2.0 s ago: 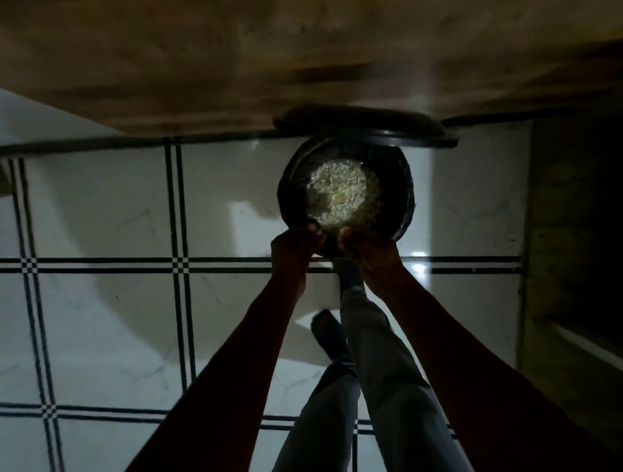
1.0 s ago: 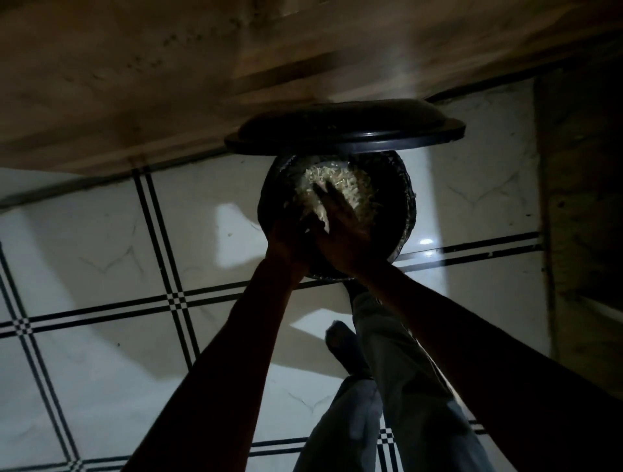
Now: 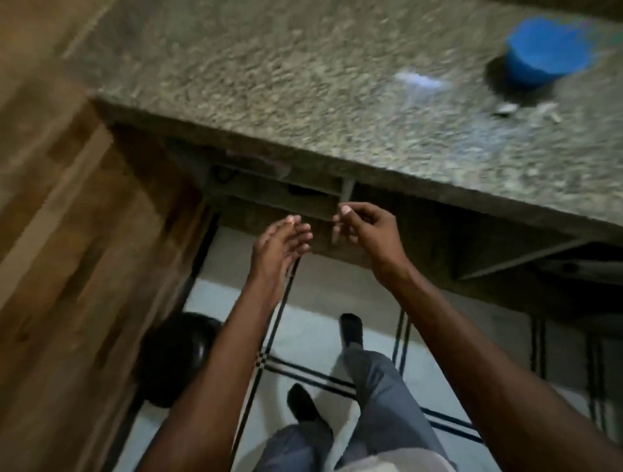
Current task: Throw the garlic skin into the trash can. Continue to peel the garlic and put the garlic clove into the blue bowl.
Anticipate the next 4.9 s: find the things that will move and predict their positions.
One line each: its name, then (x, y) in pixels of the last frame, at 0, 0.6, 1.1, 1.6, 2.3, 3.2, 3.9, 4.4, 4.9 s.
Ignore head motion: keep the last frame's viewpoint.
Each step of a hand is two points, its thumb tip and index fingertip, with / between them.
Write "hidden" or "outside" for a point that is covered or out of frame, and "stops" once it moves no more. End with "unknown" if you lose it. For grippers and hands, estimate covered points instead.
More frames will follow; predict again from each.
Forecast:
peeled garlic clove: (555, 117) (555, 117) (559, 111) (561, 54) hidden hidden hidden hidden hidden
partial garlic bulb with stem: (505, 109) (505, 109) (505, 109) (509, 113) (534, 108) (539, 107) (525, 113) (514, 121) (499, 114)
left hand: (293, 223)/(303, 222) (505, 120)/(509, 124) (486, 102)/(488, 97) (519, 109)/(521, 103) (534, 100)/(536, 98) (550, 99)/(547, 98) (541, 102)/(534, 99) (522, 116)/(520, 112) (511, 108)/(511, 103)
right hand: (343, 211)/(338, 210) (573, 153)/(573, 157) (568, 123)/(563, 125) (573, 41)/(571, 42) (551, 98)/(540, 97) (557, 100)/(545, 101) (538, 107)/(529, 110) (529, 114)/(519, 119) (527, 112)/(520, 117)

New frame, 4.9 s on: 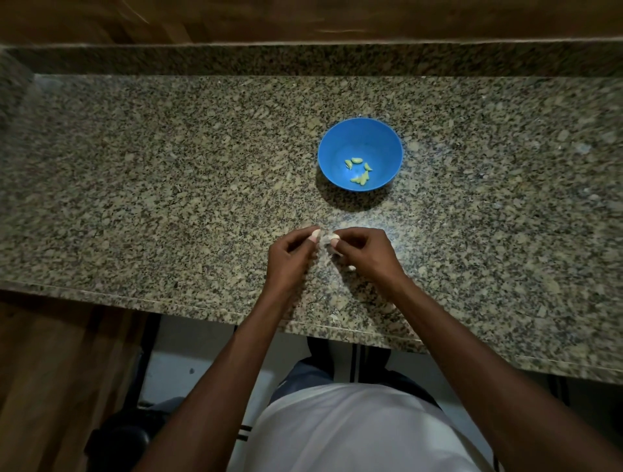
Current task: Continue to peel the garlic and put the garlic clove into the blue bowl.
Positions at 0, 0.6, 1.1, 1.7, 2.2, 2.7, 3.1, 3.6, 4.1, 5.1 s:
partial garlic bulb with stem: (315, 236) (320, 247) (336, 256) stops
small garlic clove: (334, 238) (326, 244) (343, 250) (357, 248) (356, 247) (358, 245) (360, 244) (362, 242) (354, 235) (362, 241)
left hand: (315, 239)/(317, 230) (317, 247)/(307, 238) (329, 255)/(320, 241) (311, 249)/(310, 243) (314, 243)/(307, 221) (314, 243)/(309, 224) (313, 244)/(309, 223) (307, 235)/(305, 218) (345, 237)/(346, 231) (357, 250)/(353, 252)
right hand: (333, 239)/(333, 239) (327, 245)/(327, 242) (342, 253)/(339, 252) (363, 250)/(360, 247) (362, 249)/(359, 244) (363, 246)/(362, 254) (361, 239)/(360, 255) (364, 245)/(366, 241) (356, 244)/(356, 234) (365, 246)/(364, 239)

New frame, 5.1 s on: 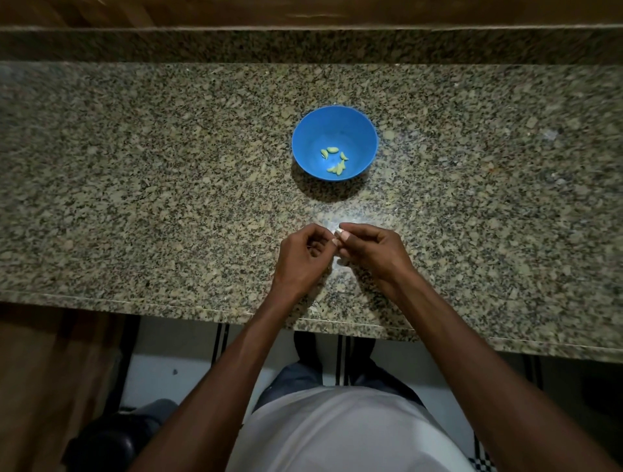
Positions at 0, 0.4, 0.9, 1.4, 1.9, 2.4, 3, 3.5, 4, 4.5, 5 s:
small garlic clove: (339, 232) (340, 240) (329, 245) (328, 239) (326, 238) (325, 244) (340, 241) (334, 246) (324, 253) stops
left hand: (334, 241)/(330, 242) (328, 254)/(322, 257) (324, 245)/(323, 240) (323, 245)/(322, 236) (317, 239)/(318, 236) (318, 242)/(318, 242) (320, 265)/(322, 265) (309, 260)/(310, 253) (319, 254)/(318, 250) (318, 254)/(319, 252) (316, 248)/(318, 251)
right hand: (342, 237)/(341, 229) (343, 248)/(341, 242) (332, 251)/(333, 245) (334, 247)/(331, 240) (328, 246)/(328, 240) (327, 250)/(328, 247) (343, 247)/(337, 235) (336, 254)/(332, 244) (328, 258)/(329, 247) (328, 258)/(326, 252) (328, 254)/(327, 244)

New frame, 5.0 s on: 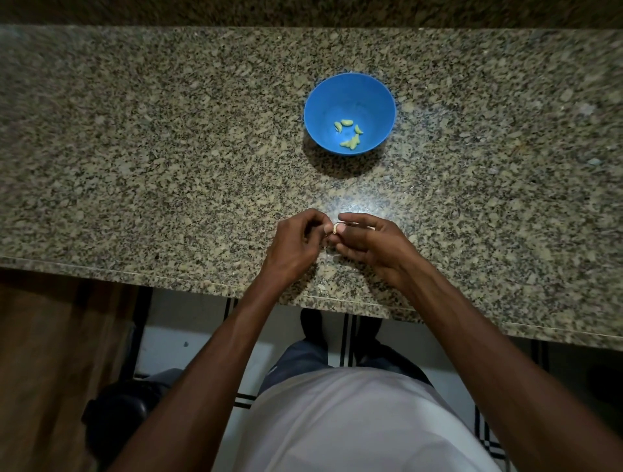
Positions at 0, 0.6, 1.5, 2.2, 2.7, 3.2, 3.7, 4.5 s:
left hand: (326, 225)/(328, 229) (325, 210)/(325, 213) (334, 225)/(335, 224) (330, 214)/(328, 230) (329, 210)/(331, 231) (332, 211)/(344, 230) (332, 218)/(334, 224) (338, 225)/(339, 223)
right hand: (338, 231)/(338, 221) (346, 237)/(340, 228) (348, 230)/(340, 230) (349, 228)/(347, 243) (355, 232)/(344, 239) (349, 225)/(339, 224) (342, 226)/(343, 218) (350, 223)/(348, 216)

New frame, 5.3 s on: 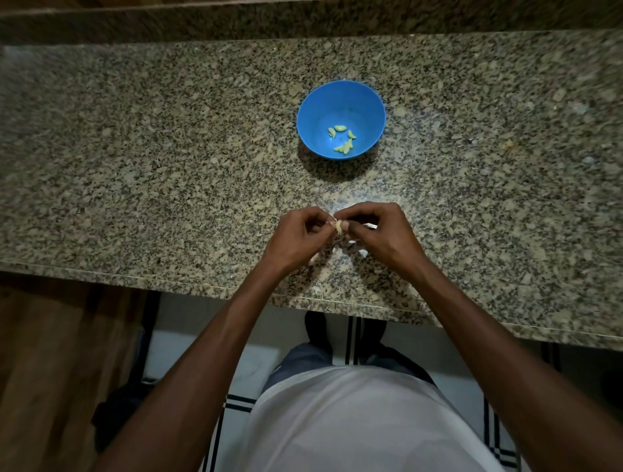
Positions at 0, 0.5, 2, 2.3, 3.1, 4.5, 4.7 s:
small garlic clove: (339, 227) (340, 222) (336, 211) (338, 210) (339, 208) (354, 212) (356, 205)
left hand: (337, 223)/(333, 225) (337, 221)/(336, 221) (331, 209)/(328, 211) (331, 208)/(330, 211) (324, 203)/(325, 207) (324, 232)/(322, 226) (324, 226)/(325, 221)
right hand: (343, 224)/(338, 217) (345, 221)/(341, 208) (337, 218)/(336, 212) (338, 217)/(337, 210) (340, 216)/(338, 209) (357, 218)/(352, 211) (359, 211)/(356, 205)

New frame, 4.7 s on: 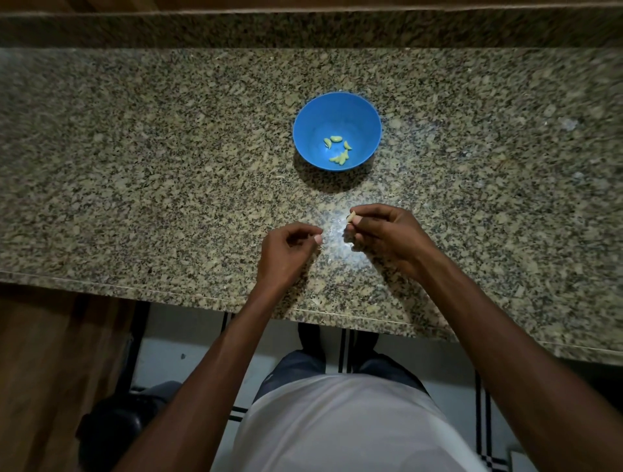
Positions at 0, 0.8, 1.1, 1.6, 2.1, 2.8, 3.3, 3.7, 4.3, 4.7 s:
partial garlic bulb with stem: hidden hidden hidden (311, 236) (308, 236) (315, 203) stops
small garlic clove: (351, 217) (333, 225) (344, 229) (357, 217) (368, 206) stops
papery garlic skin pieces: hidden hidden (321, 228) (285, 237) (269, 248) (269, 248) (269, 248) (265, 262) (272, 239) (342, 237)
left hand: (319, 238)/(320, 233) (325, 227)/(324, 225) (318, 230)/(318, 228) (281, 241)/(288, 232) (270, 240)/(276, 232) (270, 199)/(284, 175) (258, 241)/(272, 216) (276, 258)/(282, 243) (273, 231)/(277, 224) (333, 227)/(330, 222)
right hand: (355, 223)/(352, 217) (340, 228)/(338, 223) (351, 233)/(346, 228) (348, 213)/(342, 203) (313, 242)/(313, 224) (341, 220)/(336, 213) (340, 243)/(338, 237) (291, 266)/(288, 261) (352, 261)/(344, 261) (383, 269)/(380, 269)

